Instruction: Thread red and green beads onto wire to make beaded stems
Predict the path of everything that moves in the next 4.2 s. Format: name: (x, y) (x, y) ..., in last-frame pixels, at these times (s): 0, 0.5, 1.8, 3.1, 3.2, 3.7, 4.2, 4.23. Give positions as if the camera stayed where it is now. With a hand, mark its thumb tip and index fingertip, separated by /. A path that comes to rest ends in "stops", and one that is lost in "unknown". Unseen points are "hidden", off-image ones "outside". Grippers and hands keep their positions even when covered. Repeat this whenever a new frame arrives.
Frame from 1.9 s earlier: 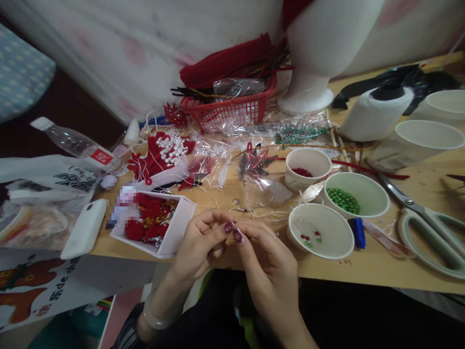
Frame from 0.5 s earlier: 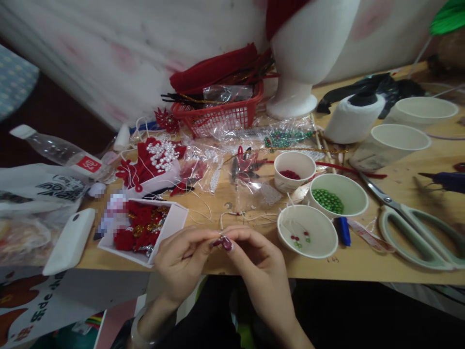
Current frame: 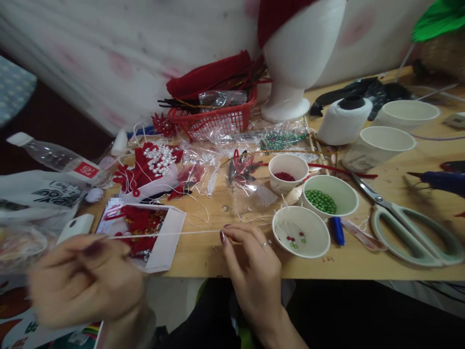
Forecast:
thin white beading wire: (178, 233) (206, 233) (217, 236) (221, 238) (220, 237) (219, 238) (218, 243) (218, 243)
right hand: (228, 238)/(220, 235) (231, 243)/(220, 231) (226, 248)/(214, 247) (229, 246)/(221, 246) (229, 246)/(221, 247) (225, 248)/(217, 250) (225, 250)/(220, 257) (225, 250)/(220, 257)

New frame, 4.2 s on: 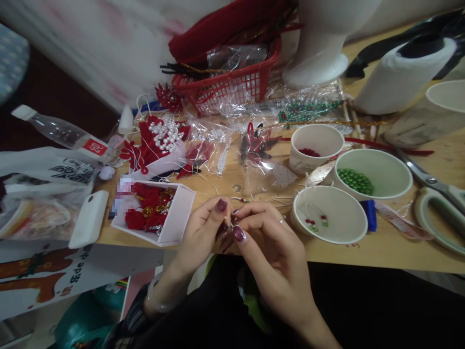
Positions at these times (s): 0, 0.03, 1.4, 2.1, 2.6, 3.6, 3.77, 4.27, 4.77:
thin white beading wire: (231, 223) (231, 223) (234, 220) (230, 215) (231, 220) (234, 220) (233, 218) (228, 223) (193, 210)
left hand: (223, 199)/(227, 225) (223, 199)/(227, 224) (232, 211)/(235, 220) (229, 204)/(229, 216) (228, 213)/(230, 217) (232, 221)/(232, 218) (233, 220)/(229, 221) (221, 217)/(216, 220) (90, 220)/(139, 234)
right hand: (239, 230)/(234, 237) (239, 230)/(233, 237) (238, 227)/(232, 236) (238, 224)/(226, 220) (237, 225)/(226, 225) (235, 222)/(228, 224) (235, 223)/(229, 225) (235, 223)/(231, 228) (246, 212)/(234, 206)

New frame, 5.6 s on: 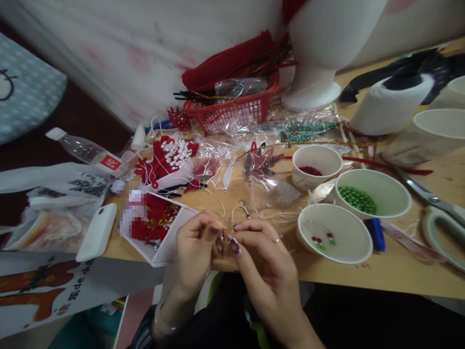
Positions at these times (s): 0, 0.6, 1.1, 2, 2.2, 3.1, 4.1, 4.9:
thin white beading wire: (228, 237) (236, 231) (236, 234) (240, 231) (239, 232) (237, 238) (233, 235) (233, 233)
left hand: (220, 221)/(219, 233) (233, 214)/(239, 226) (236, 218)/(242, 234) (242, 227)/(242, 228) (240, 229)/(241, 230) (232, 235)/(238, 233) (229, 230)/(235, 233) (216, 241)/(225, 234)
right hand: (237, 245)/(228, 247) (243, 241)/(233, 240) (242, 243)/(236, 251) (245, 241)/(234, 237) (243, 241)/(232, 239) (243, 244)/(230, 245) (236, 243)/(221, 238) (233, 242)/(229, 237)

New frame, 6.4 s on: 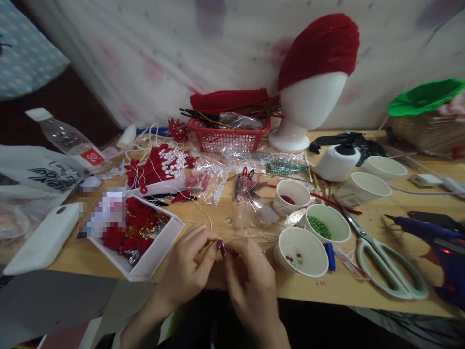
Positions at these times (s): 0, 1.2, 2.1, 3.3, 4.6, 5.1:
thin white beading wire: (221, 242) (224, 246) (223, 251) (230, 246) stops
left hand: (215, 242)/(220, 251) (222, 245)/(220, 253) (221, 241)/(216, 252) (229, 232)/(219, 252) (227, 231)/(219, 264) (229, 237)/(221, 256)
right hand: (231, 254)/(222, 253) (233, 245)/(222, 255) (231, 251)/(230, 281) (236, 254)/(220, 259) (232, 249)/(218, 262) (231, 250)/(221, 264)

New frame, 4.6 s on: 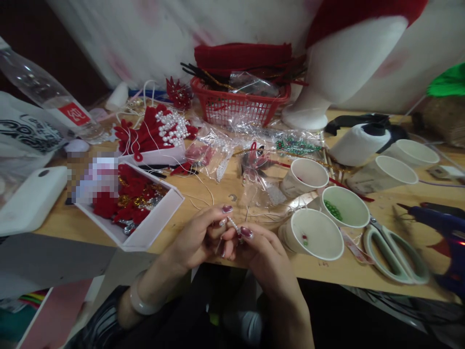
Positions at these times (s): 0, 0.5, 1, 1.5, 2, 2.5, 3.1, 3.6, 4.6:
thin white beading wire: (234, 225) (233, 224) (234, 226) (237, 228) (236, 221) (248, 220) (257, 222) (255, 223) (240, 229)
left hand: (234, 207)/(224, 240) (236, 213)/(225, 232) (236, 218)/(229, 229) (240, 220)/(228, 237) (225, 203)/(231, 217) (215, 179)/(230, 167) (246, 213)/(257, 198) (257, 205)/(246, 221) (234, 180)/(223, 202)
right hand: (240, 226)/(223, 239) (238, 228)/(227, 241) (239, 226)/(229, 244) (240, 226)/(230, 247) (243, 223)/(239, 245) (248, 227)/(251, 200) (260, 227)/(249, 236) (263, 231)/(254, 236) (249, 237)/(237, 236)

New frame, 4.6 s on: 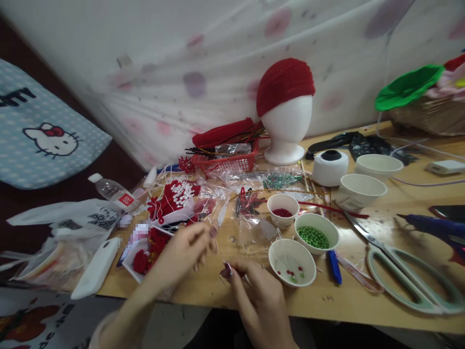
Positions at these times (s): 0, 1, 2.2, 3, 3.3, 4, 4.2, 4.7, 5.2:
thin white beading wire: (224, 265) (223, 256) (230, 263) (240, 253) (241, 255) (235, 259) (233, 259) (233, 260) (231, 262)
left hand: (215, 227)/(213, 244) (231, 207)/(230, 203) (223, 212)/(227, 223) (241, 243)/(246, 250) (243, 244)/(247, 251) (236, 251)/(237, 255) (235, 252)/(236, 255) (234, 253)/(234, 256) (229, 257)/(228, 258)
right hand: (231, 271)/(222, 271) (231, 261)/(222, 262) (234, 265)/(228, 267) (242, 262)/(239, 264) (242, 264)/(239, 264) (235, 266)/(233, 267) (235, 268)/(232, 267) (234, 267)/(232, 268) (231, 270)/(230, 272)

